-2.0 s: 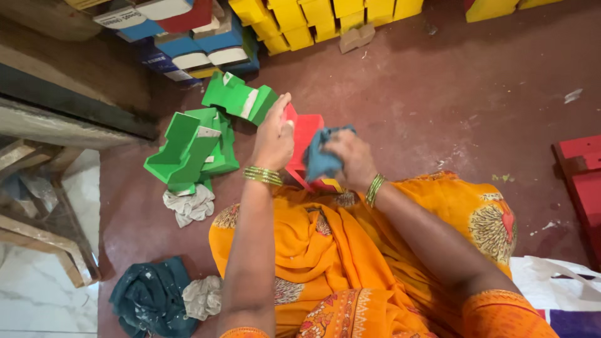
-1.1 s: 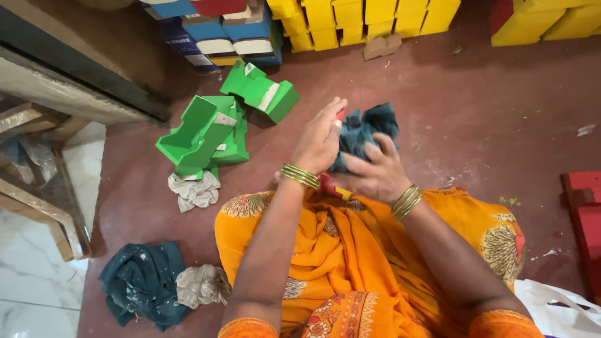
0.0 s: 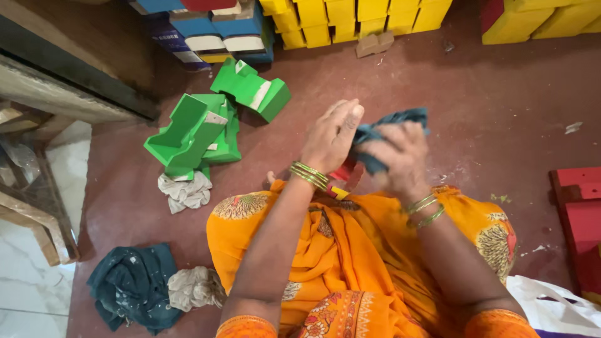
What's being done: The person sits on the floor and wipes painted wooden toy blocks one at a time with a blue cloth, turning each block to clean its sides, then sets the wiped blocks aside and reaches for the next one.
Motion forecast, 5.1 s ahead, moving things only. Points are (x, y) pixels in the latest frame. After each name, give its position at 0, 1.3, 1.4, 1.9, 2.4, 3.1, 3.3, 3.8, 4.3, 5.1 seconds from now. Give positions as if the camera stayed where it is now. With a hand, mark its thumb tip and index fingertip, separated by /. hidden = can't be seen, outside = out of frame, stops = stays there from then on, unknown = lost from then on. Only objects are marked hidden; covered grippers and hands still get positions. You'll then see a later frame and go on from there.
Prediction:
red and yellow wooden toy truck: (347, 169) (331, 153) (330, 150) (325, 152) (322, 152) (335, 144) (331, 143) (337, 140) (315, 141) (337, 136)
blue wiping cloth: (387, 133) (345, 138) (349, 133) (370, 139) (370, 148) (410, 114) (352, 141) (356, 146) (356, 150) (383, 137)
left hand: (356, 112)/(354, 103) (340, 125)/(326, 115) (331, 124)/(317, 118) (320, 126)/(306, 121) (319, 127)/(303, 123) (337, 113)/(318, 107) (341, 113)/(322, 105) (344, 109)/(325, 103) (299, 114)/(286, 111) (337, 98)/(317, 98)
right hand: (367, 159)/(361, 149) (349, 151)/(352, 137) (357, 148)/(353, 130) (362, 151)/(359, 129) (371, 153)/(366, 139) (426, 114)/(429, 103) (358, 148)/(364, 127) (362, 150)/(364, 134) (361, 161)/(356, 144) (381, 148)/(384, 129)

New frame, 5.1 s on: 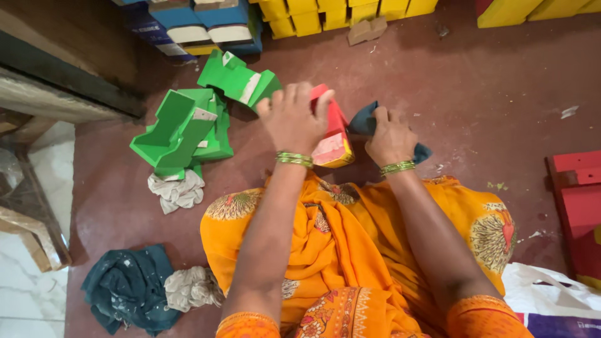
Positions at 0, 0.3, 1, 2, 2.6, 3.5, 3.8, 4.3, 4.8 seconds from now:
red and yellow wooden toy truck: (332, 130) (348, 123) (353, 105) (355, 101) (356, 104) (291, 115) (301, 114) (348, 103) (347, 104)
blue wiping cloth: (377, 127) (387, 122) (360, 131) (351, 142) (379, 123) (374, 131) (351, 125) (377, 140) (378, 136)
left hand: (330, 89)/(309, 90) (362, 75)/(337, 73) (359, 62)/(334, 64) (363, 56)/(339, 62) (360, 56)/(336, 61) (259, 115)/(237, 83) (290, 130)/(253, 87) (344, 138)/(307, 88) (349, 126)/(305, 80)
right hand: (376, 139)/(379, 119) (388, 129)/(387, 109) (332, 178)/(322, 163) (333, 180)/(318, 167) (365, 135)/(353, 127) (377, 128)/(382, 98) (370, 146)/(366, 116) (379, 141)/(376, 123) (376, 128)/(380, 118)

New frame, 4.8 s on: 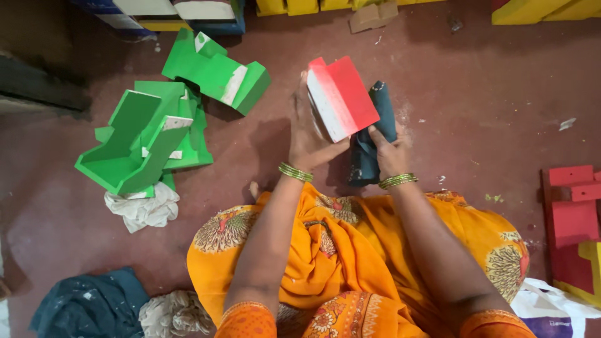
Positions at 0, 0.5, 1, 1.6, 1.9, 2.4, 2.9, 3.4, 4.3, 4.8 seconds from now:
red and yellow wooden toy truck: (346, 103) (296, 111) (255, 102) (305, 111) (296, 112) (293, 112) (299, 112) (289, 117) (285, 132) (292, 134)
blue wiping cloth: (374, 136) (393, 125) (330, 187) (383, 131) (382, 133) (355, 136) (375, 91) (377, 97) (344, 144) (398, 165)
left hand: (349, 131)/(303, 78) (295, 120)/(272, 104) (248, 123)/(230, 105) (311, 124)/(285, 101) (289, 118)/(271, 101) (287, 126)/(280, 113) (291, 127)/(283, 108) (272, 125)/(265, 108) (266, 130)/(264, 109) (280, 130)/(277, 108)
right hand: (372, 127)/(377, 116) (397, 124)/(405, 117) (314, 212)/(297, 200) (389, 141)/(385, 112) (391, 151)/(374, 134) (367, 158)/(345, 146) (385, 127)/(375, 95) (384, 123)/(380, 87) (357, 144)/(349, 131) (366, 148)/(368, 133)

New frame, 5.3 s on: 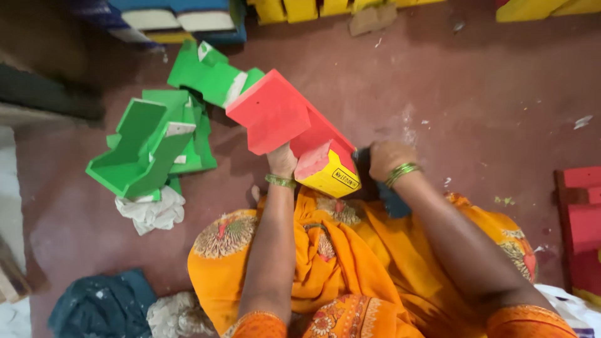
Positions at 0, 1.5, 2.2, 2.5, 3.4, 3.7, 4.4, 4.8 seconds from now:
red and yellow wooden toy truck: (300, 134) (301, 137) (284, 132) (275, 130) (349, 126) (368, 101) (327, 140) (321, 126)
blue wiping cloth: (380, 183) (399, 145) (362, 168) (366, 175) (373, 174) (380, 152) (374, 150) (377, 143)
left hand: (287, 133)/(277, 116) (272, 137)/(292, 122) (245, 136)/(266, 114) (238, 137)/(235, 121) (329, 142)/(323, 113) (360, 143)/(332, 99) (316, 175)/(302, 122) (313, 74)/(311, 61)
right hand: (375, 157)/(376, 151) (398, 122)/(396, 104) (364, 148)/(367, 139) (368, 136)/(370, 130) (352, 145)/(352, 140) (373, 121)/(371, 105) (366, 132)/(371, 118) (327, 162)/(318, 153)

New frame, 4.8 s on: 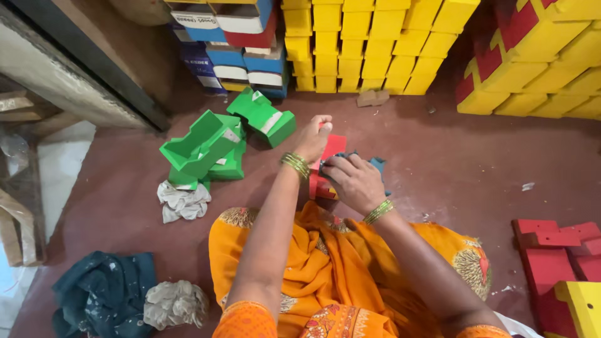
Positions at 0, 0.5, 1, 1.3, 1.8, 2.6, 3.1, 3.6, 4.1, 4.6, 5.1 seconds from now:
red and yellow wooden toy truck: (329, 164) (332, 168) (329, 170) (326, 169) (330, 172) (331, 170) (323, 163) (326, 166) (324, 166) (333, 167) (340, 183)
blue wiping cloth: (370, 168) (377, 172) (373, 171) (347, 178) (340, 143) (348, 191) (323, 186) (337, 181) (349, 178) (380, 182) (355, 195)
left hand: (329, 124)/(328, 118) (335, 124)/(334, 126) (332, 130)/(328, 133) (333, 129)/(330, 131) (333, 129)/(331, 131) (332, 130)/(333, 126) (317, 125)/(329, 129) (322, 127)/(333, 130) (321, 128)/(331, 130) (331, 152)/(326, 132) (351, 158)/(351, 154)
right hand: (332, 179)/(326, 170) (336, 180)/(330, 173) (333, 185)/(329, 180) (327, 188)/(321, 176) (341, 145)/(337, 134) (332, 199)/(325, 190) (317, 169)/(319, 163) (331, 174)/(330, 172) (332, 178)/(325, 172) (376, 153)/(378, 149) (347, 166)/(349, 159)

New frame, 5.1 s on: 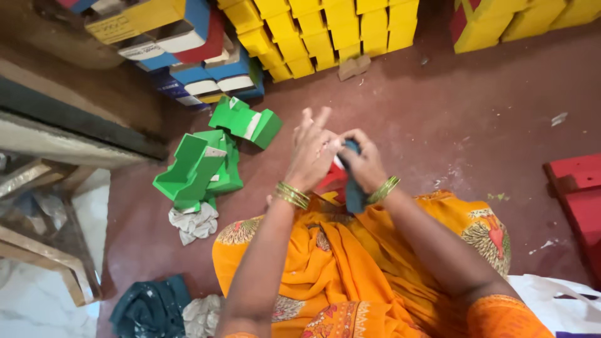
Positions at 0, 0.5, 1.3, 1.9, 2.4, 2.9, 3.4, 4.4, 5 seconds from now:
red and yellow wooden toy truck: (334, 171) (316, 154) (316, 163) (323, 176) (305, 182) (314, 167) (323, 159) (334, 141) (491, 166)
blue wiping cloth: (353, 178) (336, 185) (325, 171) (299, 181) (365, 194) (379, 170) (368, 176) (380, 194) (521, 227)
left hand: (338, 142)/(339, 137) (296, 139)/(296, 116) (309, 144)/(300, 122) (266, 164)/(276, 145) (260, 174)/(257, 147) (285, 146)/(282, 140) (322, 182)/(305, 151) (343, 150)/(340, 156) (471, 131)/(463, 121)
right hand: (337, 151)/(338, 142) (327, 161)/(328, 153) (321, 146)/(321, 138) (275, 158)/(273, 148) (357, 169)/(359, 161) (334, 164)/(329, 148) (350, 156)/(349, 139) (354, 182)/(371, 145) (483, 189)/(520, 178)

